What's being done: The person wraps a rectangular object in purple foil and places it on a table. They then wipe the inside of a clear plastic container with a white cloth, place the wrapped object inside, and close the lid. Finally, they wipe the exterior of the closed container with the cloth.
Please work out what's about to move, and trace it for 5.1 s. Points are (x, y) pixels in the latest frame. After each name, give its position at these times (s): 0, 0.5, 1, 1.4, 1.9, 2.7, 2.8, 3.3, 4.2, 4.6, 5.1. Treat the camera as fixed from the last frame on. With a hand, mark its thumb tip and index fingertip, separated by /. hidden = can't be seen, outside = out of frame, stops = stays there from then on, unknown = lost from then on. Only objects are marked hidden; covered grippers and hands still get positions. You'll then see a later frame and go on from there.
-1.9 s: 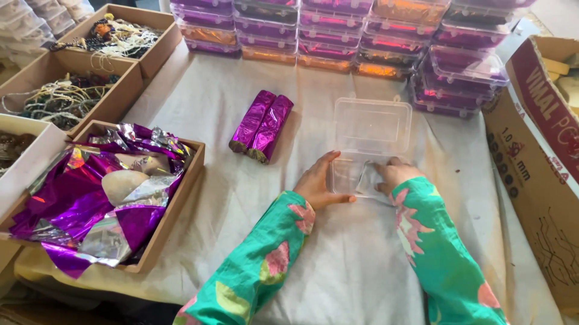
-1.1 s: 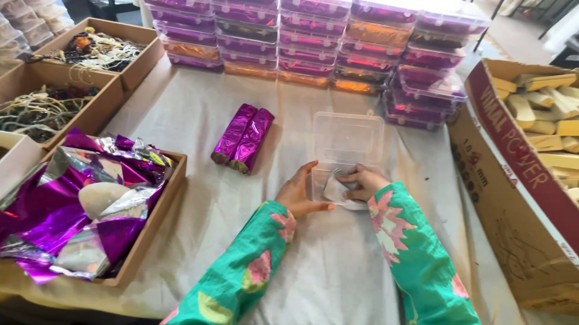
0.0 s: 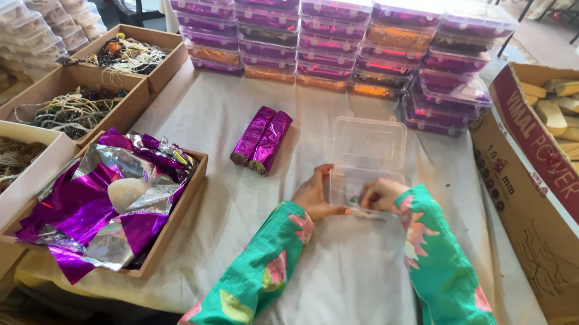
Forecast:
white cloth: (365, 207) (360, 203) (342, 189) (373, 187) (339, 189) (385, 206) (386, 206) (359, 194) (338, 189) (364, 191) (361, 201)
right hand: (371, 207)/(363, 206) (358, 206)/(351, 202) (348, 192)/(336, 182) (376, 194)/(367, 186) (337, 192)/(330, 188) (388, 208)/(377, 209) (394, 205)/(385, 206) (363, 189)/(355, 188) (344, 197)/(332, 186) (371, 197)/(354, 192) (369, 203)/(359, 203)

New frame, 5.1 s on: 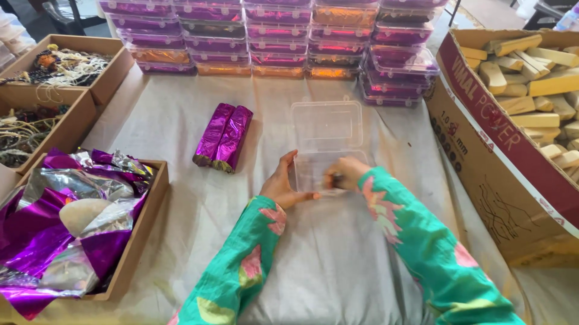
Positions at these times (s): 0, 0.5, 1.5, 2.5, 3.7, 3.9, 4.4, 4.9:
white cloth: (333, 183) (310, 183) (352, 181) (325, 178) (312, 182) (313, 171) (313, 168) (338, 185)
right hand: (341, 185)/(332, 186) (312, 182)/(305, 183) (349, 183)/(336, 182) (333, 188)/(327, 181) (315, 184)/(304, 179) (324, 174)/(312, 165) (326, 174)/(310, 168) (339, 190)/(330, 189)

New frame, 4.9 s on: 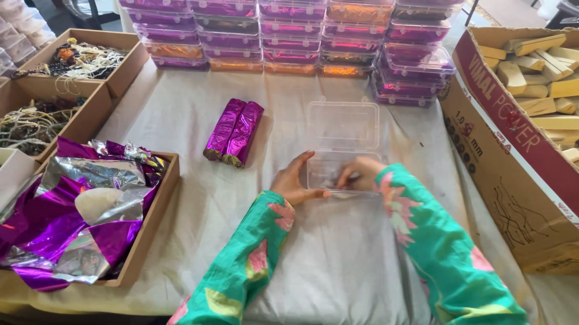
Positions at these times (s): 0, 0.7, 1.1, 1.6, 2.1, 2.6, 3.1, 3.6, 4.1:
white cloth: (346, 183) (320, 166) (354, 168) (318, 178) (359, 180) (311, 175) (350, 173) (327, 165) (365, 174)
right hand: (348, 189)/(338, 188) (331, 167)/(319, 163) (368, 170)/(355, 166) (321, 177)/(313, 172) (366, 176)/(355, 176) (320, 176)/(310, 175) (356, 175)/(352, 173) (333, 167)/(323, 164) (360, 176)/(348, 174)

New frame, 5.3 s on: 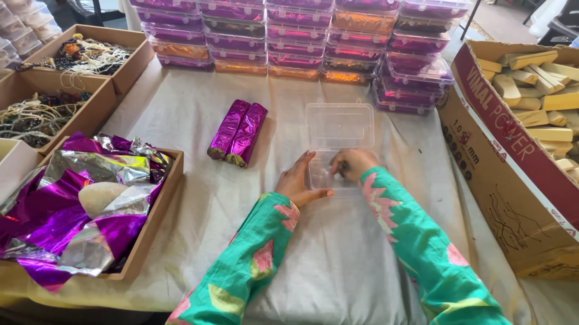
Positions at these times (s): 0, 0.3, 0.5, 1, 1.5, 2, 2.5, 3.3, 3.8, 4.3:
white cloth: (342, 171) (319, 175) (328, 181) (349, 181) (324, 175) (341, 185) (376, 138) (421, 148) stops
clear plastic container with hinged lid: (340, 150) (343, 151) (342, 150) (342, 149) (344, 148) (337, 147) (343, 147) (349, 137) stops
left hand: (331, 194)/(310, 152) (329, 196)/(306, 151) (330, 196)/(306, 151) (330, 195)/(307, 150) (329, 194)/(307, 150) (330, 192)/(306, 149) (330, 194)/(306, 149) (267, 130)/(257, 120) (265, 133)/(258, 123) (259, 133)/(256, 121)
right hand: (342, 170)/(334, 169) (322, 176)/(317, 177) (329, 188)/(325, 188) (348, 182)/(334, 178) (326, 170)/(323, 165) (345, 184)/(342, 177) (382, 140)/(382, 127) (330, 192)/(332, 165) (330, 189)/(330, 169) (329, 187)/(331, 169)

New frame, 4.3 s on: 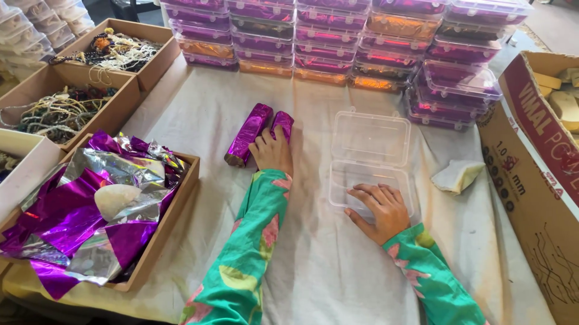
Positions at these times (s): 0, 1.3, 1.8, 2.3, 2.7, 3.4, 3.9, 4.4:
purple foil-wrapped bar: (275, 137) (348, 160) (352, 166) (339, 163) (337, 160) (333, 157) (352, 166) (373, 179)
left hand: (278, 142)/(277, 129) (349, 166)/(331, 143) (359, 177)/(347, 145) (347, 172)/(339, 144) (336, 166)/(330, 142) (334, 163)/(327, 138) (342, 167)/(335, 152) (352, 185)/(343, 165)
right hand: (348, 210)/(351, 191) (365, 160)/(357, 157) (368, 164)/(361, 157) (392, 159)/(369, 158) (405, 176)/(368, 144) (369, 165)/(363, 155) (390, 163)/(388, 156) (403, 175)/(406, 156)

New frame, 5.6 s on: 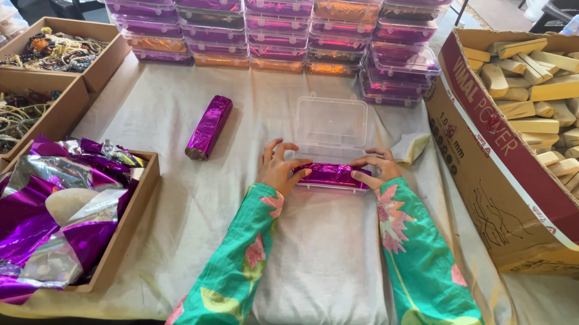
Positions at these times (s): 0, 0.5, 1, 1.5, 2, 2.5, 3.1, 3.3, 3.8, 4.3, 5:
clear plastic container with hinged lid: (332, 146) (332, 146) (332, 146) (330, 147) (320, 145) stops
purple foil-wrapped bar: (331, 175) (330, 177) (332, 179) (331, 178) (328, 176) (325, 171) (320, 170) stops
purple foil-wrapped bar: (209, 127) (209, 127) (209, 127) (209, 127) (209, 127) (209, 127) (222, 116) (224, 114) (253, 108) (324, 100) (337, 126)
left hand: (309, 174)/(310, 163) (308, 174)/(308, 165) (305, 167)/(300, 152) (296, 174)/(291, 148) (296, 169)/(283, 145) (292, 171)/(280, 143) (235, 119)/(216, 97) (228, 131)/(198, 99) (256, 112)/(226, 97) (330, 116)/(307, 84) (317, 124)/(311, 109)
right hand: (354, 176)/(353, 163) (355, 177)/(352, 168) (363, 174)/(358, 159) (360, 182)/(355, 163) (363, 173)/(361, 157) (367, 157)/(364, 145) (369, 149)/(374, 139) (362, 151)/(366, 140) (351, 152)/(354, 141) (351, 116)/(325, 113) (358, 122)/(356, 118)

